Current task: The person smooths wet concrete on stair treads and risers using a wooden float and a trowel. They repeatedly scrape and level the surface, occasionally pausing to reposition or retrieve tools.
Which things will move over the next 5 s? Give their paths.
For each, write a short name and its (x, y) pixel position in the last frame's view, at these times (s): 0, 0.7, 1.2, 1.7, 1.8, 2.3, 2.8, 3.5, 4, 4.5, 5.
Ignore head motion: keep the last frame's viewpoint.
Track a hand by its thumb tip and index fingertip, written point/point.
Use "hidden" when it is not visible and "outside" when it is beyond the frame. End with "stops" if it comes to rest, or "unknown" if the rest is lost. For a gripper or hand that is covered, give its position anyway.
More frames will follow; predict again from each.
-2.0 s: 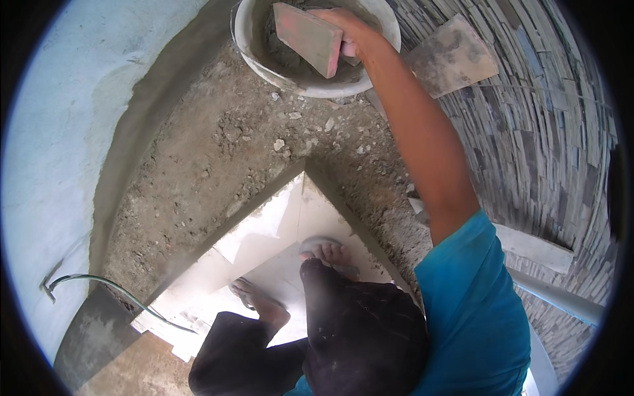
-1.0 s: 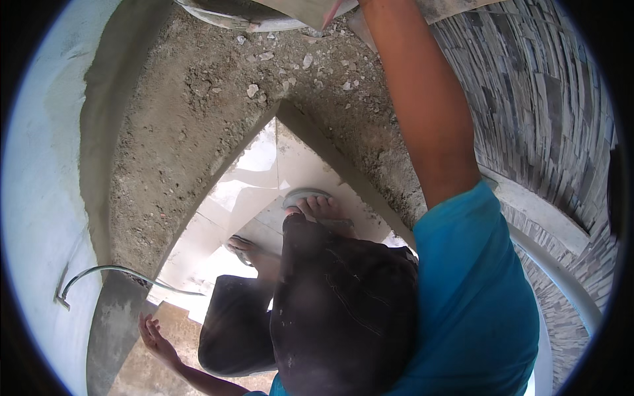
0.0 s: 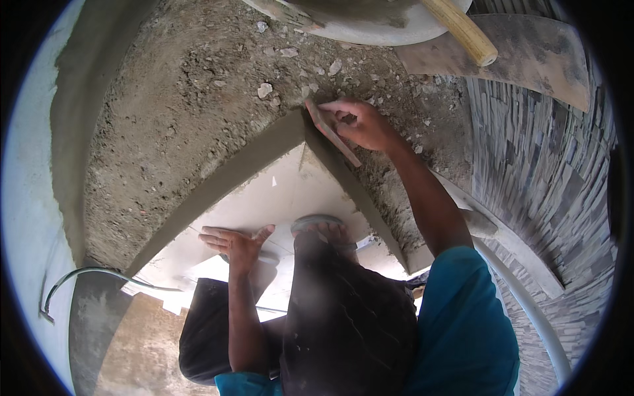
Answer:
red cement-stained hand float: (333, 133) (332, 146) (329, 131) (338, 162) (343, 154) (348, 169) (351, 171) (319, 147) (323, 152) (325, 155) (369, 202)
left hand: (271, 228)/(204, 232) (271, 229)/(206, 231) (270, 231)/(205, 230) (271, 230)/(205, 234) (269, 231)/(203, 236) (267, 228)/(200, 233) (264, 225)/(199, 229) (260, 219)/(193, 227) (246, 212)/(188, 221) (181, 212)/(196, 215) (188, 205)/(196, 212)
right hand: (337, 128)/(321, 106) (342, 142)/(322, 121) (330, 122)/(316, 104) (344, 151)/(326, 130) (344, 143)/(327, 121) (349, 158)/(332, 140) (346, 158)/(331, 140) (325, 141)/(310, 123) (326, 143)/(310, 124) (333, 148)/(321, 125) (367, 191)/(359, 176)

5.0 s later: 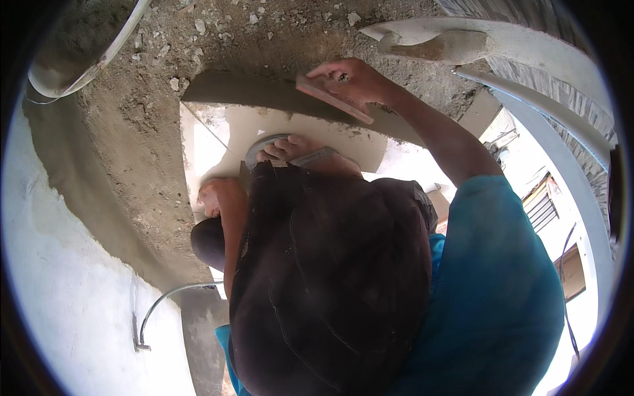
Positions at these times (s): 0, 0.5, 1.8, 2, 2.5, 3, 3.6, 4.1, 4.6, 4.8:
red cement-stained hand float: (334, 99) (387, 121) outside (147, 58) (245, 61) (242, 67) (239, 67) (265, 82) (210, 53) (213, 53)
left hand: (198, 197)/(214, 198) (212, 197)/(222, 206) (213, 200)/(221, 207) (213, 203)/(221, 211) stops
right hand: (321, 90)/(306, 81) (372, 107)/(359, 98) unknown

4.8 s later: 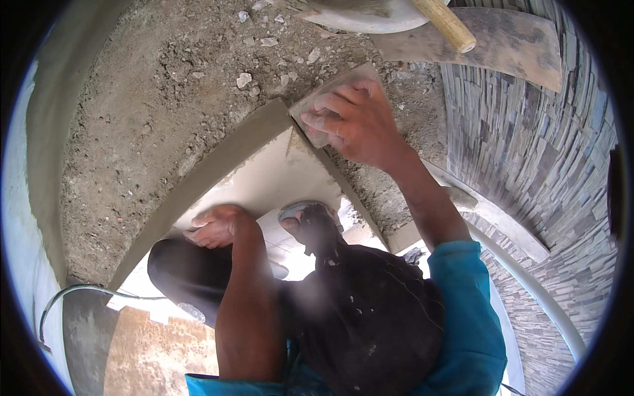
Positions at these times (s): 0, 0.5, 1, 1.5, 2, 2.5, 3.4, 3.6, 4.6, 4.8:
red cement-stained hand float: (330, 104) (317, 118) (329, 164) (307, 138) (293, 118) (377, 171) (242, 99) (267, 94) (271, 101) (264, 120)
left hand: (188, 221)/(186, 233) (191, 222)/(189, 232) (191, 225)/(191, 234) (184, 210)/(179, 223) (183, 202)/(177, 218) (200, 228)/(187, 218) (235, 94)/(252, 66) (254, 94)/(276, 66) (262, 96)/(288, 70) (255, 116)/(280, 91)
right hand: (333, 130)/(309, 121) (319, 103)/(304, 85) (333, 145)/(316, 128) (309, 128)/(294, 111) (294, 105)/(282, 86) (403, 172)/(381, 126) (289, 232)/(290, 224) stops

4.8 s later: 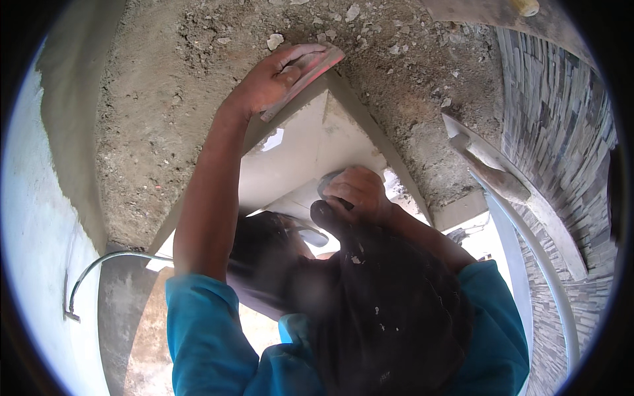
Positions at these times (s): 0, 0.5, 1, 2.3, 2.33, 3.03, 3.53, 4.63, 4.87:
red cement-stained hand float: (302, 82) (305, 66) (255, 110) (171, 215) (168, 227) outside outside (351, 85) (354, 85)
left hand: (291, 78)/(319, 51) (292, 60)/(320, 35) (247, 110)/(278, 67) (164, 226)/(172, 175) (154, 237)/(162, 182) (340, 184)/(346, 184) (320, 166)/(319, 162) (342, 162)/(345, 142) (340, 159)/(344, 139)
right hand: (329, 200)/(330, 193) (329, 198)/(332, 192) (330, 197)/(332, 193) (330, 196)/(323, 184) (328, 196)/(319, 180) unknown

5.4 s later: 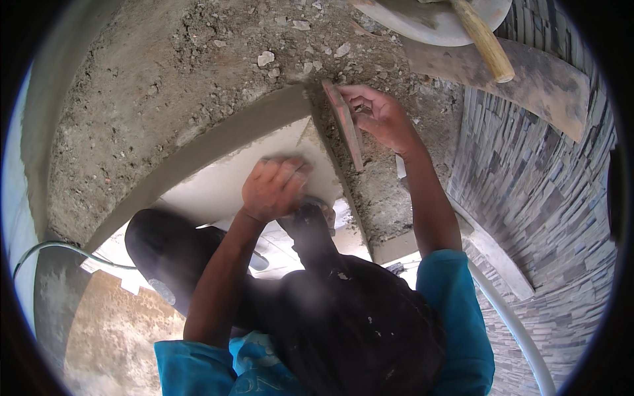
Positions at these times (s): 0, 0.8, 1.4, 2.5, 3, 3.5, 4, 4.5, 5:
red cement-stained hand float: (343, 125) (326, 111) (330, 124) (196, 108) (291, 97) (212, 145) (275, 106) (283, 93) (161, 183)
left hand: (302, 181)/(308, 166) (302, 181)/(308, 165) (300, 177)/(305, 165) (175, 113)/(188, 57) (289, 84)/(318, 69) (216, 125)/(243, 103) (272, 98)/(299, 82) (279, 84)/(307, 69) (154, 187)/(173, 152)
right hand: (353, 122)/(335, 95) (333, 101)/(319, 75) (335, 112)/(322, 88) (290, 230)/(289, 221) (279, 223)/(283, 219) (282, 219)/(284, 217) (282, 219)/(283, 215) (283, 216)/(286, 212) (287, 217)/(286, 210)

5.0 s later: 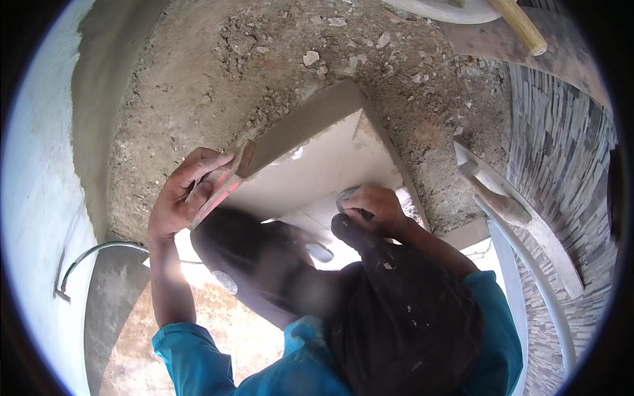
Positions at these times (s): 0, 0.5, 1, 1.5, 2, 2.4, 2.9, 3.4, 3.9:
red cement-stained hand float: (222, 185) (376, 206) (403, 104) (388, 100) (403, 116) (385, 119) (388, 130) (380, 121) (376, 110)
left hand: (216, 189)/(231, 156) (346, 189)/(369, 186) (363, 180)/(358, 170) (359, 186)/(363, 169) stops
right hand: (347, 209)/(346, 203) (408, 189)/(383, 142) (402, 82)/(385, 70) (377, 79)/(362, 75) (391, 97)/(374, 91) (390, 109)/(378, 89) (392, 125)/(380, 108) (387, 113)/(373, 97) (380, 99)/(366, 77)

